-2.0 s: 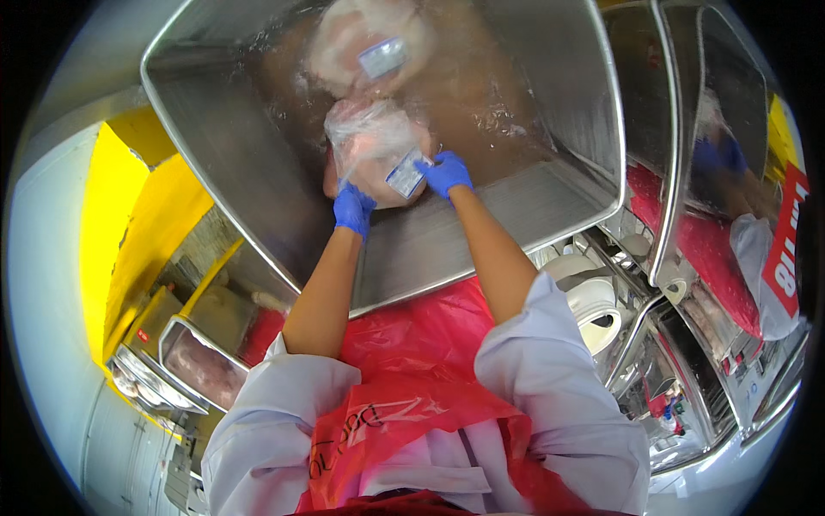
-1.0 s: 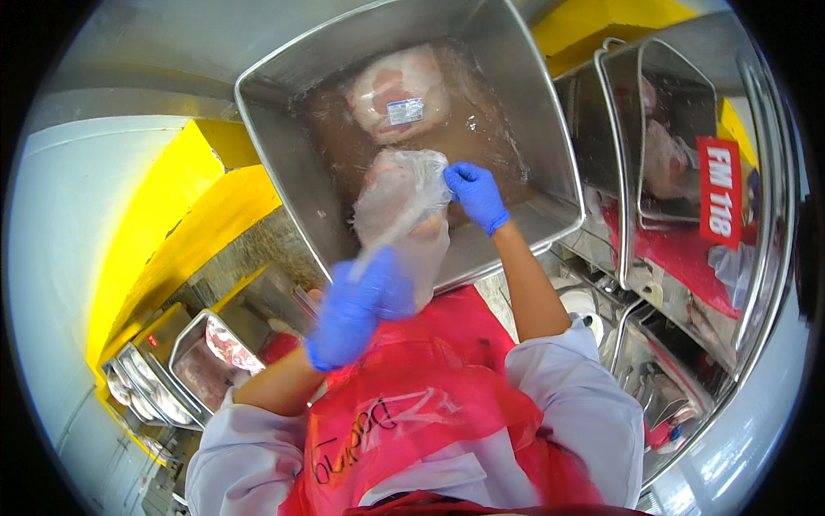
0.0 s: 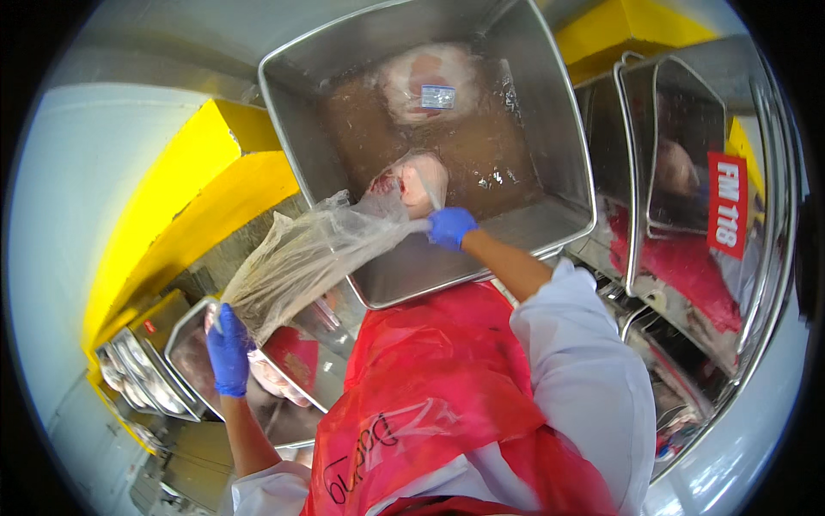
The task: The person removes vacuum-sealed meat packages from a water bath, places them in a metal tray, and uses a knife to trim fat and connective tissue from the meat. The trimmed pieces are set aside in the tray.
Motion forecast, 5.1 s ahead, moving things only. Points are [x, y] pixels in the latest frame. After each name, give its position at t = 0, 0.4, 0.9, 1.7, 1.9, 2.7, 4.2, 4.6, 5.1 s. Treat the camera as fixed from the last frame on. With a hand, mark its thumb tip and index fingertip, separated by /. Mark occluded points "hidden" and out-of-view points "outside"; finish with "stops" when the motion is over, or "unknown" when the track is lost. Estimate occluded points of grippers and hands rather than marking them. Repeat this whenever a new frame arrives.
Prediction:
large raw pork cut: [410, 184] [415, 224] [431, 206] [405, 210] [396, 262] [425, 213] [441, 280] [409, 210] [394, 180]
clear plastic meat bag: [320, 252] [384, 244] [493, 213] [510, 234] [557, 256] [617, 321] [634, 263] [410, 200] [453, 256]
left hand: [224, 309]/[237, 327] [403, 258]/[410, 228] [465, 232]/[457, 232] [487, 262]/[469, 263] [519, 301]/[505, 277] [457, 261]/[453, 255] [593, 137]/[559, 172] [498, 290]/[482, 303] [421, 222]/[420, 181]
right hand: [428, 236]/[434, 233] [460, 285]/[458, 278] [541, 200]/[534, 208] [555, 248]/[562, 238] [658, 280]/[660, 258] [736, 431]/[757, 427] [717, 370]/[726, 355] [426, 238]/[430, 207] [470, 294]/[465, 282]

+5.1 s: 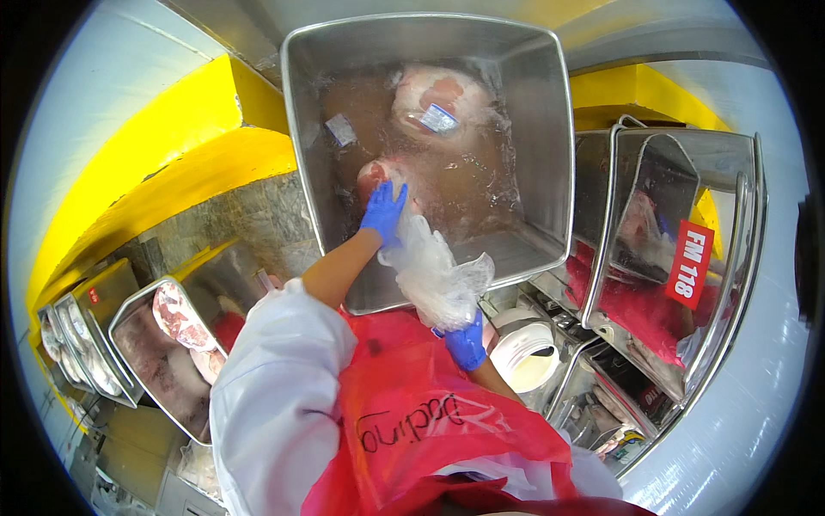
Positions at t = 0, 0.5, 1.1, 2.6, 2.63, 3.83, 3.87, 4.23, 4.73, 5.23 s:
large raw pork cut: [384, 188] [406, 217] [390, 212] [429, 209] [430, 206] [444, 193] [447, 192] [445, 195] [451, 192] [456, 186]
clear plastic meat bag: [436, 273] [498, 263] [496, 285] [505, 277] [507, 276] [485, 239] [487, 237] [492, 216] [467, 242] [483, 243]
white and blue package label: hidden hidden hidden [529, 349] [531, 347] hidden hidden [535, 253] [475, 276] [497, 262]
left hand: [402, 234]/[409, 194] [424, 245]/[425, 245] [415, 251]/[414, 249] [424, 185]/[422, 185] [426, 178]/[424, 179] [547, 258]/[535, 261] [547, 257]/[535, 260] [515, 203]/[525, 211] [425, 206]/[423, 210] [469, 225]/[472, 231]
right hand: [449, 312]/[444, 300] [524, 304]/[524, 291] [512, 339]/[529, 324] [541, 334]/[545, 324] [539, 336]/[543, 325] [521, 282]/[516, 277] [517, 275]/[514, 270] [517, 240]/[519, 239] [464, 264]/[470, 250] [484, 258]/[484, 258]

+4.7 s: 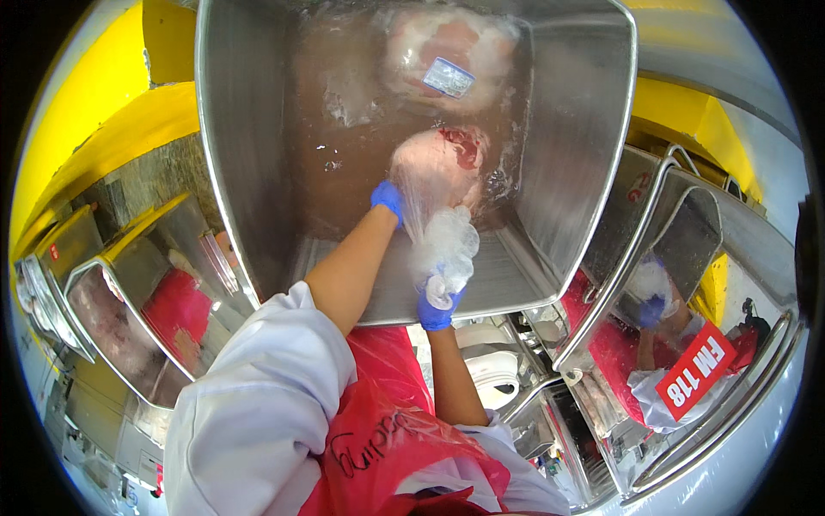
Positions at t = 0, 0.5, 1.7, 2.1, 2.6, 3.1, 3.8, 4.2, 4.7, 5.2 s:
large raw pork cut: [438, 173] [443, 172] [400, 169] [360, 174] [363, 185] [375, 166] [355, 204] [259, 469] [154, 470] [173, 387]
clear plastic meat bag: [442, 243] [461, 251] [428, 215] [425, 241] [436, 251] [477, 254] [528, 325] hidden hidden [111, 386]
white and blue package label: [441, 290] [472, 272] hidden [431, 313] [432, 329] [466, 312] [517, 414] hidden hidden [110, 423]
left hand: [402, 185]/[399, 188] [447, 232]/[449, 238] [444, 313]/[445, 308] [327, 201]/[328, 169] [364, 169]/[383, 137] [400, 201]/[392, 199] [372, 253]/[383, 229] unknown
right hand: [431, 273]/[443, 256] [459, 264]/[459, 262] [360, 298]/[365, 279] [416, 297]/[424, 280] [436, 315]/[443, 300] [495, 299]/[495, 285] [573, 405]/[572, 364] unknown

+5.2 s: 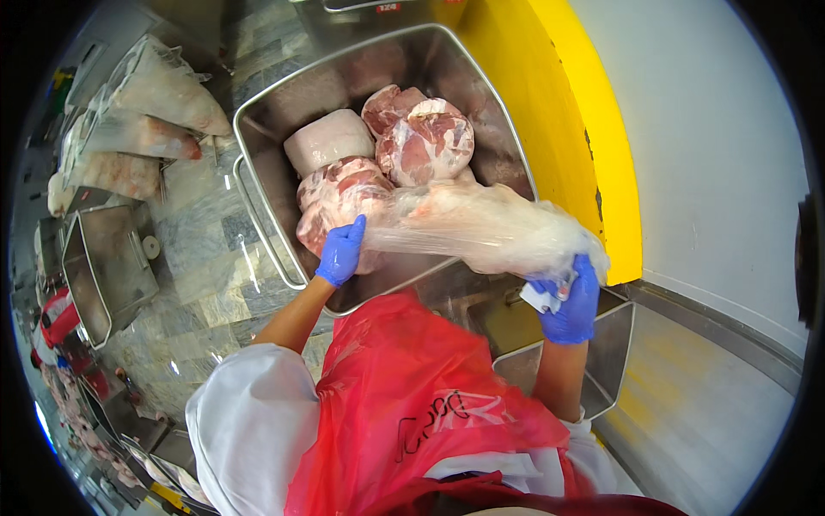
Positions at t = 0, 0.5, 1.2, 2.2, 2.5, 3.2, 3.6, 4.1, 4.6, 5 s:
clear plastic meat bag: [490, 230] [459, 187] [479, 165] hidden hidden hidden hidden hidden [474, 187] [474, 187]
white and blue package label: [541, 297] [517, 239] [483, 410] [433, 437] [364, 419] hidden hidden hidden hidden [246, 261]
black-handled knife: [445, 474] [445, 474] [445, 474] [445, 474] [445, 474] [450, 470] [435, 447] hidden hidden hidden
left hand: [362, 222]/[360, 240] [408, 169]/[399, 174] [534, 252]/[521, 256] [545, 369]/[538, 361] [502, 412]/[500, 405] [434, 457]/[438, 458] [450, 438]/[444, 446] [439, 445]/[443, 447] [306, 424]/[313, 425] [254, 398]/[265, 402]
right hand: [578, 250]/[562, 231] [512, 197]/[512, 204] [513, 416]/[505, 405] [453, 463]/[454, 451] [384, 454]/[387, 442] [279, 342]/[281, 329] [299, 360]/[303, 347] [311, 349]/[316, 336] [250, 311]/[257, 309] [220, 266]/[228, 268]

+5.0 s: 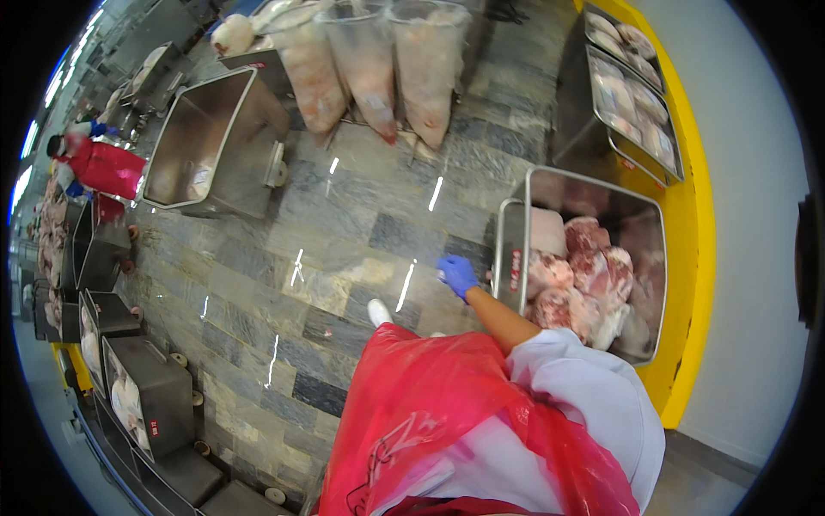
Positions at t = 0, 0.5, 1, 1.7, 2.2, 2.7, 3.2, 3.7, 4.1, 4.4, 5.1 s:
white and blue package label: [442, 273] [487, 206] [468, 91] [411, 18] [411, 18] hidden hidden hidden hidden hidden hidden
black-handled knife: hidden [289, 266] [282, 220] [278, 165] [300, 132] [380, 115] [526, 235] [573, 305] [582, 317] [588, 330] [585, 328]
left hand: [338, 397]/[338, 405] [294, 279]/[289, 296] [294, 245]/[282, 258] [279, 177]/[272, 187] [297, 143]/[287, 152] [374, 122]/[372, 120] [496, 211]/[506, 211] [552, 292]/[561, 293] [557, 310]/[565, 307] [566, 325]/[573, 321] [590, 321]/[587, 318]
right hand: [438, 262]/[438, 270] [497, 177]/[481, 182] [484, 69]/[467, 70] outside/[457, 9] [472, 32]/[466, 37] [464, 319]/[466, 313] [420, 386]/[429, 379] [416, 436]/[407, 429] [412, 454]/[411, 450] [488, 464]/[485, 459] [541, 438]/[537, 436]

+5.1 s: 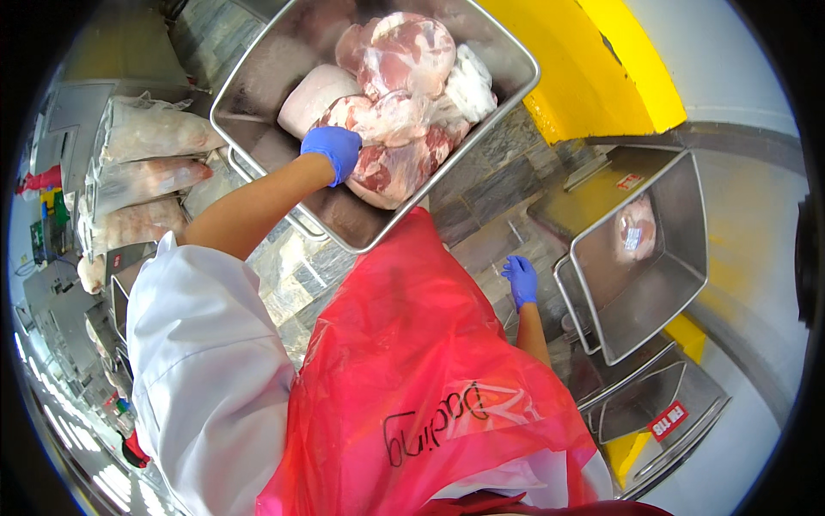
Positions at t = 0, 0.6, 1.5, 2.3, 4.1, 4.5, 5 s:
black-handled knife: [349, 167] [348, 170] [354, 166] [344, 160] [381, 97] [335, 144] [333, 136]
left hand: [349, 152]/[354, 147] [330, 211]/[338, 189] [332, 207]/[346, 183] [321, 202]/[335, 176] [381, 86]/[377, 90] [310, 181]/[320, 160] [300, 169]/[318, 151]
right hand: [512, 260]/[509, 258] [512, 143]/[517, 139] [527, 101]/[526, 114] [518, 96]/[508, 104] [511, 94]/[515, 107] stops

